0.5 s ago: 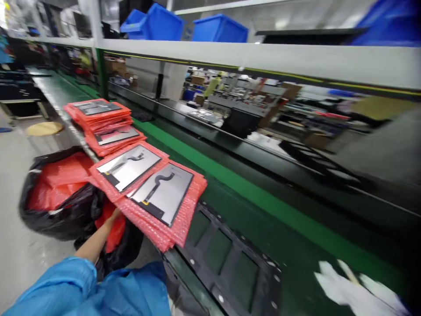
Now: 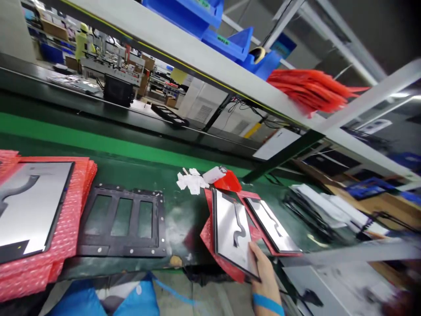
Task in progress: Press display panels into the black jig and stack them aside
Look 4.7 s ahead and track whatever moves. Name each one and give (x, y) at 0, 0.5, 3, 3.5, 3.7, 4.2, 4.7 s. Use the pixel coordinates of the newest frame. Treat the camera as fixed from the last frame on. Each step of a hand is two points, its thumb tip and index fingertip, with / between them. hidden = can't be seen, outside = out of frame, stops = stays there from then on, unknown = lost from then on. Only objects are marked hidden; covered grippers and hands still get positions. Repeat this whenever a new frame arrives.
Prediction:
stack of silver-backed display panels: (234, 233) (198, 241) hidden hidden hidden hidden hidden
stack of silver-backed display panels: (30, 209) (30, 209) (30, 209) (30, 209) (30, 209) (30, 209) (22, 204)
bunch of red bubble-wrap sleeves: (210, 235) (210, 235) hidden hidden hidden outside outside
bunch of red bubble-wrap sleeves: (69, 219) (69, 219) (69, 219) (69, 219) (69, 219) (69, 219) (42, 246)
right hand: (250, 234)/(248, 237) (218, 240)/(213, 234) unknown

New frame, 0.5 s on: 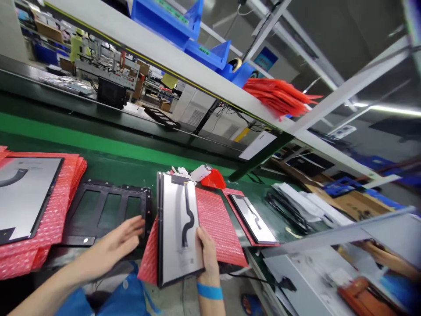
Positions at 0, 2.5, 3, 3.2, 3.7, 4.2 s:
stack of silver-backed display panels: (25, 197) (25, 197) (25, 197) (25, 197) (25, 197) (12, 195)
bunch of red bubble-wrap sleeves: (217, 226) hidden hidden hidden outside outside
bunch of red bubble-wrap sleeves: (58, 206) (58, 206) (58, 206) (58, 206) (58, 206) (31, 230)

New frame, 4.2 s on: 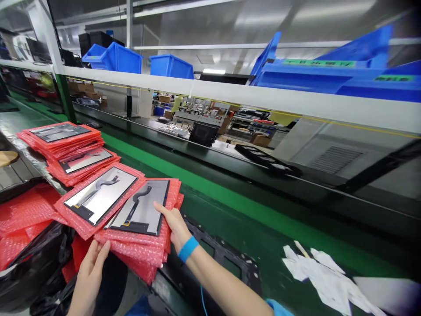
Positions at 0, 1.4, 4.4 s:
stack of silver-backed display panels: (140, 206) (231, 206) (226, 198)
bunch of red bubble-wrap sleeves: (150, 246) (270, 171) (102, 250)
left hand: (107, 244)/(105, 233) (245, 178)/(242, 163) (167, 188)/(160, 173)
right hand: (156, 203)/(156, 203) (254, 203)/(253, 201) (245, 202)/(249, 202)

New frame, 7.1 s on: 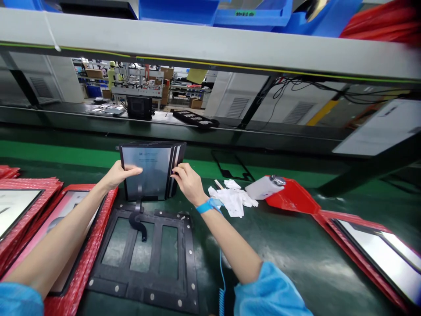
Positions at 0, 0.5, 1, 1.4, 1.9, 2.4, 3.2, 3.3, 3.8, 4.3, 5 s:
stack of silver-backed display panels: (151, 171) (151, 171) (150, 170) (150, 170) (150, 170) (150, 171) (150, 170) (149, 172) (157, 173) (168, 183) (266, 240)
left hand: (141, 172)/(138, 171) (141, 171)/(137, 173) (141, 172)/(138, 171) (141, 172)/(138, 172) (140, 173)/(138, 172) (140, 172)/(138, 172) (141, 173)/(137, 171) (141, 173)/(135, 170) (155, 170)/(149, 167) (164, 179)/(160, 172) (141, 157)/(138, 155)
right hand: (173, 173)/(171, 172) (179, 185)/(178, 187) (178, 172)/(176, 172) (186, 179)/(184, 181) (180, 172)/(179, 173) (182, 171)/(181, 171) (202, 190)/(201, 192) (265, 231)/(265, 232) outside (366, 250)/(377, 235) (299, 248)/(296, 232)

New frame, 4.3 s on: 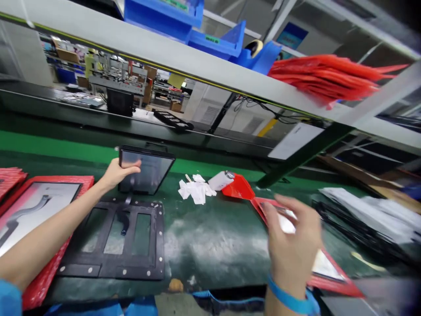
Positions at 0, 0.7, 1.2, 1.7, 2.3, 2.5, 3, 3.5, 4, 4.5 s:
stack of silver-backed display panels: (145, 171) (216, 215) (223, 228) (233, 247) stops
thin black plastic frame: (156, 147) (156, 147) (141, 154) (144, 155) (143, 208) (137, 212) (137, 234) (134, 238) (131, 237) hidden
single display panel with glossy black front: hidden hidden hidden (237, 245) (237, 245) (237, 245) (237, 245) (241, 252) (188, 239) (118, 221)
left hand: (141, 169)/(138, 164) (120, 149)/(117, 148) (159, 164)/(155, 159) (131, 169)/(127, 166) (111, 241)/(115, 226) (102, 248)/(109, 232) (102, 261)/(111, 249) (98, 271)/(108, 252) (91, 257)/(104, 241) (98, 245)/(108, 219)
right hand: (263, 210)/(270, 202) (235, 219)/(236, 210) unknown

